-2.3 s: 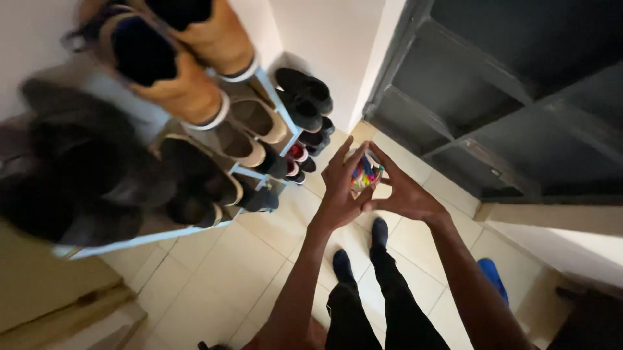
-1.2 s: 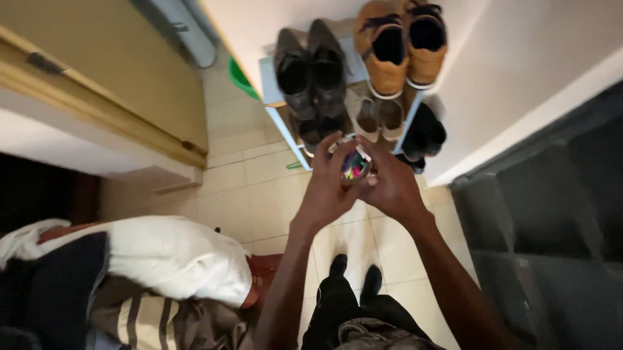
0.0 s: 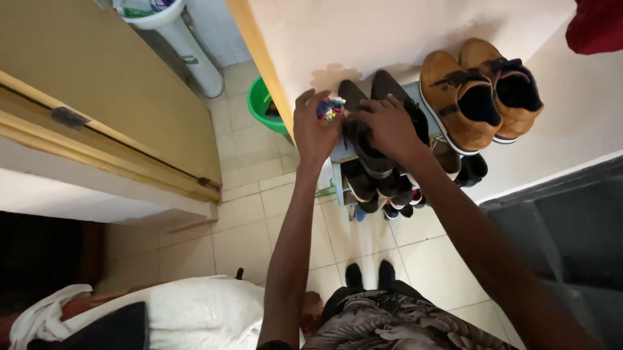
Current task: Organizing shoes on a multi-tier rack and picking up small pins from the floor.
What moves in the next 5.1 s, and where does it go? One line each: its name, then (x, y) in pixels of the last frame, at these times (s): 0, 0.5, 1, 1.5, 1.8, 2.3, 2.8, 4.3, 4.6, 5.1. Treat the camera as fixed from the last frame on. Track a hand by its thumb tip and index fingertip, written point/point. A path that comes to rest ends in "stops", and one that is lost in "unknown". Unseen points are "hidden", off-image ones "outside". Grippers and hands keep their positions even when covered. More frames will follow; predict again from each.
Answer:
clear jar of colorful pins: (330, 111) (327, 113) (329, 113) (320, 108) (323, 113) (314, 122) (314, 122) (314, 122) (314, 122) hidden
pair of dark pointed dress shoes: (382, 119) (384, 120) (387, 122) (384, 116) (395, 123) (395, 123) (392, 120) hidden hidden hidden
tan shoe with dark laces: (506, 89) (506, 89) (506, 89) (506, 89) (506, 89) (501, 91) (488, 86) hidden hidden hidden
left hand: (344, 113)/(327, 94) (343, 112)/(325, 94) (347, 117)/(329, 100) (350, 123)/(300, 84) (358, 130)/(296, 94) (332, 143)/(298, 136) (438, 174)/(399, 140) outside outside outside
right hand: (373, 133)/(350, 115) (376, 130)/(360, 118) (378, 128)/(363, 116) (401, 128)/(396, 100) (429, 130)/(427, 110) (513, 109)/(539, 95) (503, 106)/(531, 86) outside outside outside

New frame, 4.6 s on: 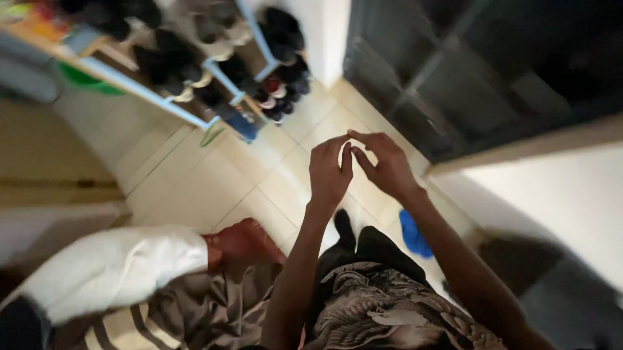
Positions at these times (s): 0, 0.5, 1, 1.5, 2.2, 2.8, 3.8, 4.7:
pair of blue flip-flops: (414, 235) (414, 235) (414, 235) (414, 235) (424, 199) (416, 203) (410, 199) (348, 177)
left hand: (348, 146)/(347, 136) (477, 248)/(485, 242) (499, 278)/(513, 266) (474, 230)/(477, 226) (426, 217)/(428, 208) (419, 215)/(415, 214) (403, 210)/(404, 206) (350, 180)/(353, 173)
right hand: (353, 152)/(350, 132) (478, 251)/(487, 238) (504, 284)/(520, 270) (478, 233)/(491, 223) (431, 222)/(435, 212) (418, 223)/(418, 222) (406, 217)/(407, 213) (356, 180)/(356, 172)

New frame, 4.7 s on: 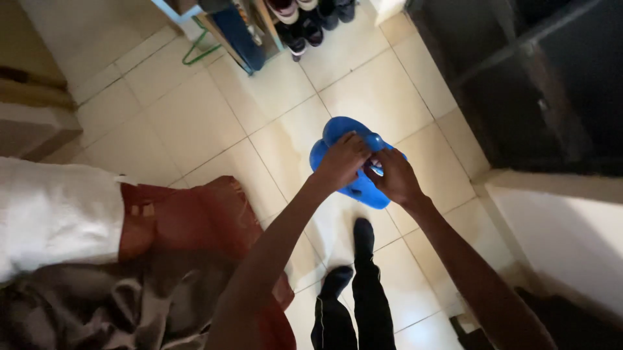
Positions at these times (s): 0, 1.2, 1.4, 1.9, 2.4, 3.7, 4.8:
pair of blue flip-flops: (352, 163) (265, 57) (266, 67) (267, 72) (266, 57) stops
left hand: (354, 169)/(363, 158) (270, 84)/(261, 77) (263, 87)/(259, 82) (265, 83)/(261, 86) (239, 30)/(232, 16) outside/(41, 335) unknown
right hand: (366, 171)/(369, 159) (276, 64)/(286, 66) (272, 69)/(282, 75) (271, 78)/(277, 73) (250, 40)/(237, 21) (214, 293)/(139, 288) unknown

